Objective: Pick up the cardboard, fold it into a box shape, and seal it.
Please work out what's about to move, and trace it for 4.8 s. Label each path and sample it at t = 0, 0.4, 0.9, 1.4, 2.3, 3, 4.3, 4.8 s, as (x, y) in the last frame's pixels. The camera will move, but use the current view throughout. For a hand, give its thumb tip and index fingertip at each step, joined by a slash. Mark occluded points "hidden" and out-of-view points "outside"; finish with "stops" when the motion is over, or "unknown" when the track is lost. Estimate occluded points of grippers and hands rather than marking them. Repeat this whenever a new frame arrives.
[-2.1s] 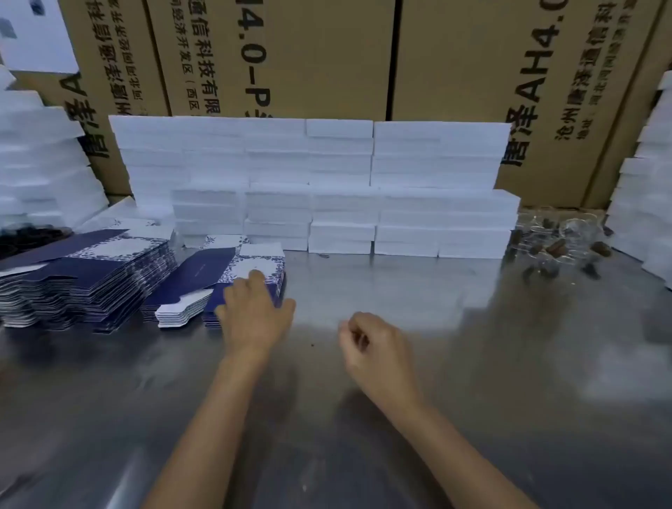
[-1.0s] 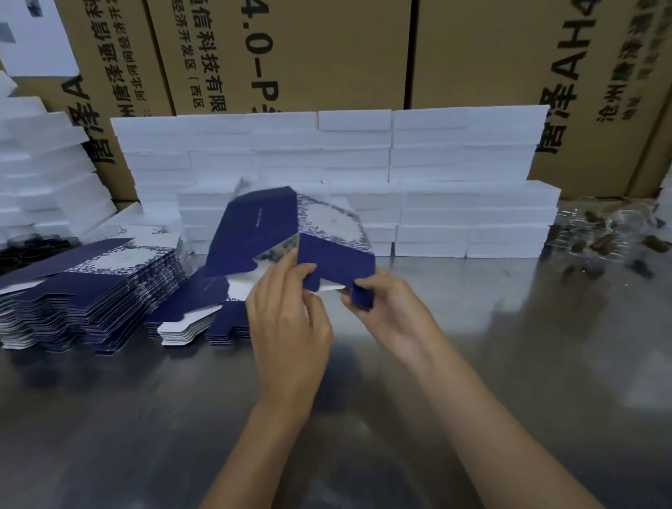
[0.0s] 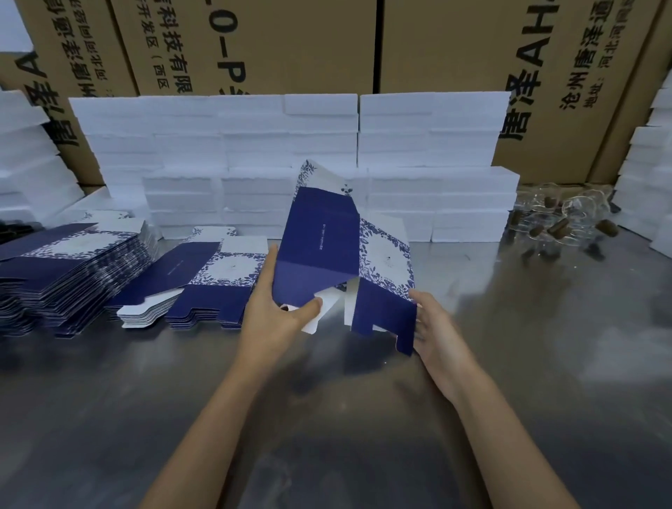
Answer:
navy floral cardboard box: (346, 257) (372, 275) (360, 286) (346, 290) (343, 316) (371, 301) (353, 299) (357, 300)
left hand: (321, 298)/(281, 239) (310, 324)/(351, 269) (314, 300)/(291, 277) (294, 278)/(296, 276) (269, 277)/(279, 297) (355, 337)/(356, 267) (333, 300)/(331, 273) (346, 314)/(337, 269)
right hand: (406, 293)/(391, 293) (446, 264)/(387, 274) (408, 303)/(400, 290) (410, 305)/(396, 290) (402, 302)/(389, 303) (440, 276)/(402, 284) (377, 319)/(408, 335) (397, 294)/(409, 303)

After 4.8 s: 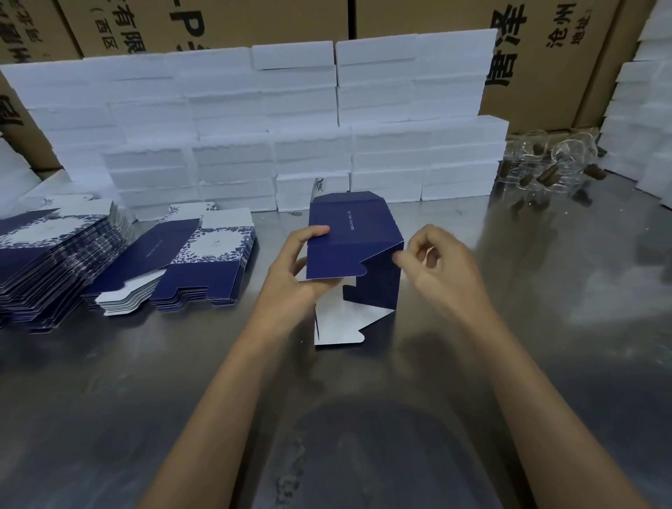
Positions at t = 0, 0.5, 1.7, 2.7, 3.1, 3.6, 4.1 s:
navy floral cardboard box: (355, 260) (368, 261) (360, 262) (362, 246) (356, 256) (356, 260) (362, 267)
left hand: (344, 277)/(330, 231) (362, 281)/(342, 224) (345, 259)/(347, 237) (367, 304)/(372, 307) (289, 271)/(298, 294) (348, 261)/(341, 232) (358, 264)/(356, 242)
right hand: (396, 252)/(409, 259) (377, 252)/(380, 227) (375, 257)/(372, 230) (373, 256)/(379, 216) (359, 271)/(358, 233) (386, 306)/(368, 229) (362, 262)/(361, 245)

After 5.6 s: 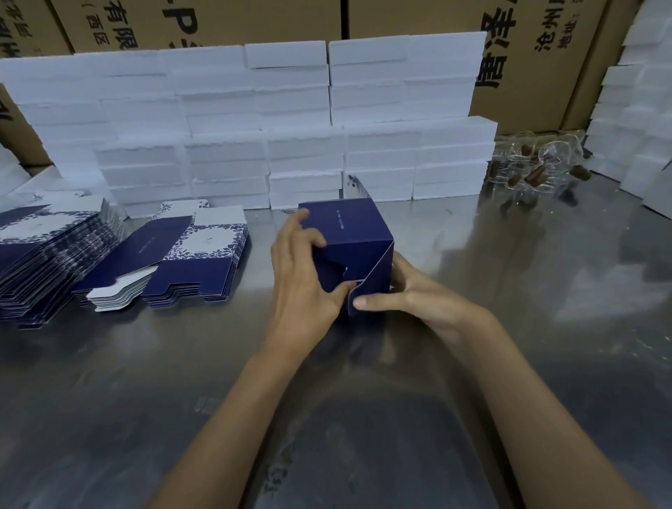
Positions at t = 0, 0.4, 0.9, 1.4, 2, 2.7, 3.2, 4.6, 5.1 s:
navy floral cardboard box: (349, 252) (358, 255) (355, 248) (353, 240) (362, 262) (368, 264) (366, 266) (373, 274) (370, 277)
left hand: (353, 281)/(327, 244) (342, 295)/(309, 218) (334, 234)/(331, 211) (324, 241)/(302, 208) (323, 245)/(326, 225) (327, 225)/(314, 249) (332, 214)/(317, 236) (331, 232)/(337, 220) (329, 238)/(333, 221)
right hand: (353, 308)/(356, 249) (359, 266)/(376, 247) (358, 245)/(361, 236) (402, 259)/(396, 237) (376, 239)/(398, 201) (385, 244)/(400, 203) (389, 246)/(393, 207) (407, 239)/(410, 258) (397, 217)/(436, 241)

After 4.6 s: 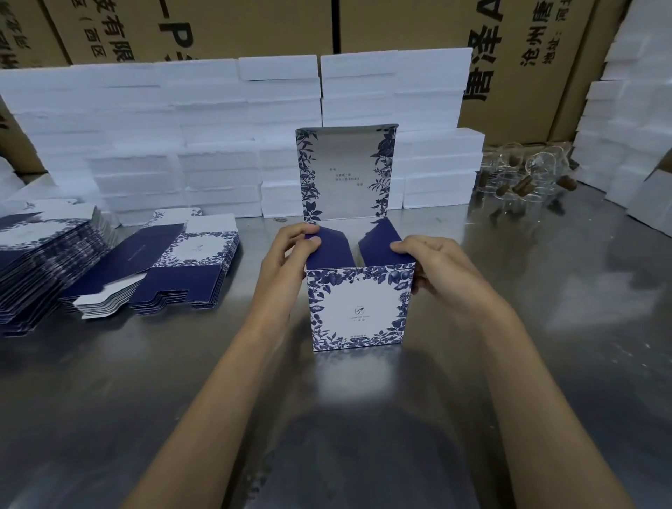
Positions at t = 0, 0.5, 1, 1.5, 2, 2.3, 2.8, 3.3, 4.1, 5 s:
left hand: (316, 240)/(321, 228) (313, 245)/(317, 229) (313, 246)/(317, 228) (316, 243)/(317, 226) (301, 239)/(319, 224) (319, 239)/(320, 230) (333, 217)/(340, 227) (327, 215)/(331, 225) (312, 209)/(320, 207) (350, 255)/(350, 242)
right hand: (390, 247)/(393, 265) (381, 225)/(418, 249) (378, 217)/(398, 234) (399, 199)/(380, 190) (375, 236)/(374, 220) (364, 228)/(366, 233) (343, 220)/(350, 236) (353, 218)/(358, 236) (365, 191)/(369, 199) (364, 263)/(361, 247)

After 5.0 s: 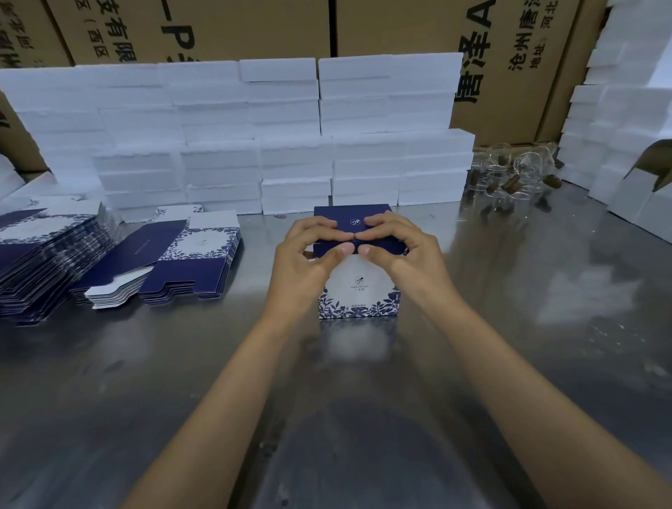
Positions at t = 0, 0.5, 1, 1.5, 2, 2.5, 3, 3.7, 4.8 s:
navy floral cardboard box: (358, 262) (358, 255) (361, 251) (436, 218) (460, 193) (459, 186) stops
navy floral cardboard box: (169, 247) (169, 247) (169, 247) (169, 247) (169, 247) (169, 247) (169, 247) (169, 247) (200, 244)
left hand: (351, 245)/(351, 232) (343, 244)/(344, 227) (331, 244)/(333, 225) (414, 217)/(421, 205) (441, 214)/(437, 213) (424, 219)/(424, 210) (421, 252)/(429, 247) (232, 248)/(244, 233) (180, 218)/(174, 195)
right hand: (363, 252)/(361, 238) (368, 246)/(363, 230) (393, 240)/(382, 225) (406, 243)/(429, 200) (443, 210)/(467, 168) (436, 218)/(454, 179) (421, 271)/(425, 236) (250, 273)/(260, 259) (244, 237)/(249, 227)

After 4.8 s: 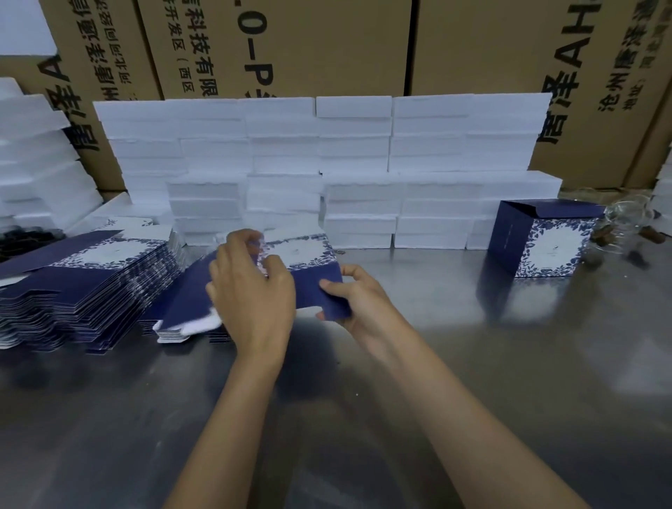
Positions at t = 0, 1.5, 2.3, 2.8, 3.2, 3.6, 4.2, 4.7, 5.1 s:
navy floral cardboard box: (262, 278) (396, 306) (405, 300) (403, 328) (393, 319) (392, 292) (410, 292) (403, 295) (384, 295)
left hand: (262, 262)/(259, 237) (411, 307)/(382, 255) (371, 300)/(360, 288) (347, 279)/(353, 282) (326, 265)/(342, 280) (329, 269)/(340, 283) (385, 308)/(358, 264) (407, 324)/(408, 268) (379, 274)/(384, 276)
right hand: (319, 284)/(326, 273) (467, 282)/(419, 305) (469, 309)/(455, 298) (471, 300)/(457, 297) (467, 307)/(449, 305) (470, 312)/(452, 309) (485, 304)/(465, 303) (466, 311)/(441, 289) (404, 342)/(417, 291)

